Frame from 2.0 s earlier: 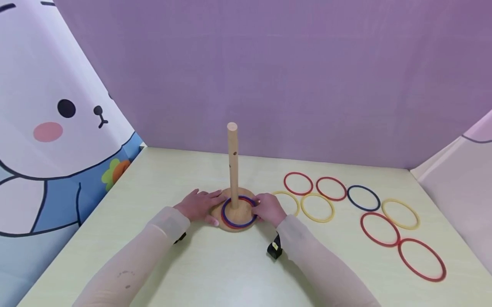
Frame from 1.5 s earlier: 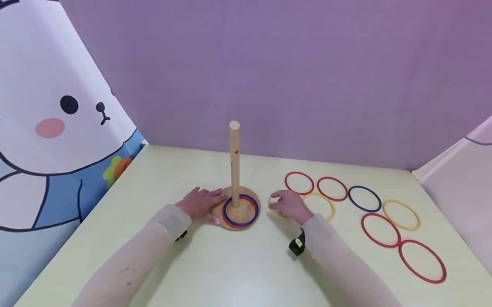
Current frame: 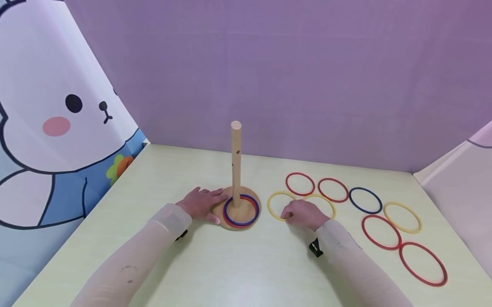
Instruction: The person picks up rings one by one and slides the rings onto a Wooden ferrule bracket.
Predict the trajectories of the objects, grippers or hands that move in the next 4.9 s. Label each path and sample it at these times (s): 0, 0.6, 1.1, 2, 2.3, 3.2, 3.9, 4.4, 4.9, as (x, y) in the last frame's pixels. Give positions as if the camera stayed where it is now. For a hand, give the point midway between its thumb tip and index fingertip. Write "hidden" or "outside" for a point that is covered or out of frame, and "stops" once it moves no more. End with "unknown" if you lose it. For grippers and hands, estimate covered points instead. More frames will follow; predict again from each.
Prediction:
yellow plastic ring: (283, 206) (278, 227) (280, 227) (278, 228) (279, 228) (278, 228) (284, 216) (285, 200) (279, 191)
right hand: (284, 222) (284, 244) (288, 221) (288, 223) (288, 223) (288, 220) (294, 206) (298, 194) (293, 182)

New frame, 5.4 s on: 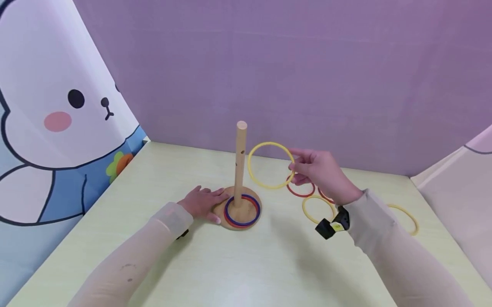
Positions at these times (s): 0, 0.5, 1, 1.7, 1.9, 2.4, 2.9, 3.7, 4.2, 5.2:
yellow plastic ring: (271, 165) (269, 137) (253, 134) (244, 146) (243, 151) (241, 159) (239, 163) (236, 182) (235, 188) (234, 196)
right hand: (287, 159) (287, 137) (272, 134) (263, 145) (261, 149) (259, 156) (256, 160) (252, 177) (250, 181) (249, 192)

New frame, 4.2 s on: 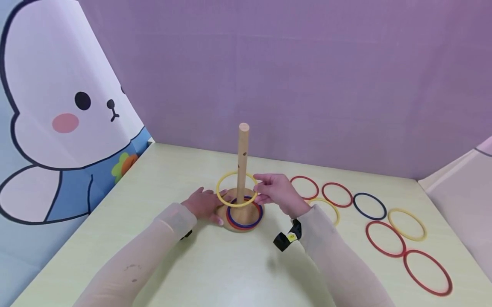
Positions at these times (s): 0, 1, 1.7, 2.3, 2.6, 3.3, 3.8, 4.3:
yellow plastic ring: (237, 189) (237, 198) (240, 204) (244, 209) stops
right hand: (252, 183) (251, 193) (253, 199) (256, 203) (257, 204) (257, 207) (274, 204) (305, 209)

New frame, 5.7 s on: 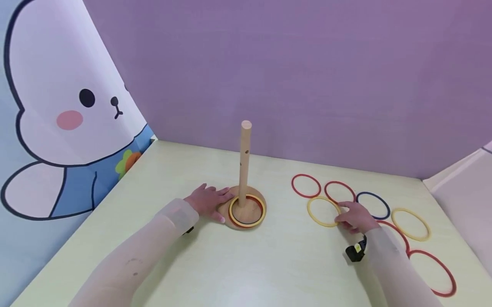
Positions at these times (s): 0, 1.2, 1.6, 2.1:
yellow plastic ring: (324, 211) (323, 220) (322, 224) (316, 213)
right hand: (335, 213) (334, 220) (333, 220) (327, 208)

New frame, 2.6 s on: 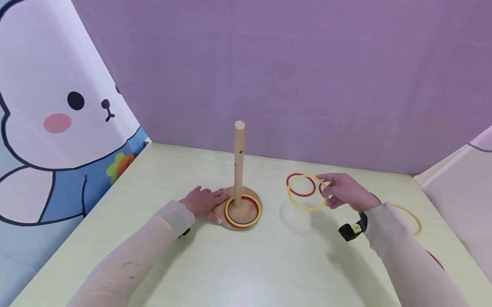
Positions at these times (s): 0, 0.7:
yellow plastic ring: (308, 192) (304, 161)
right hand: (318, 186) (317, 156)

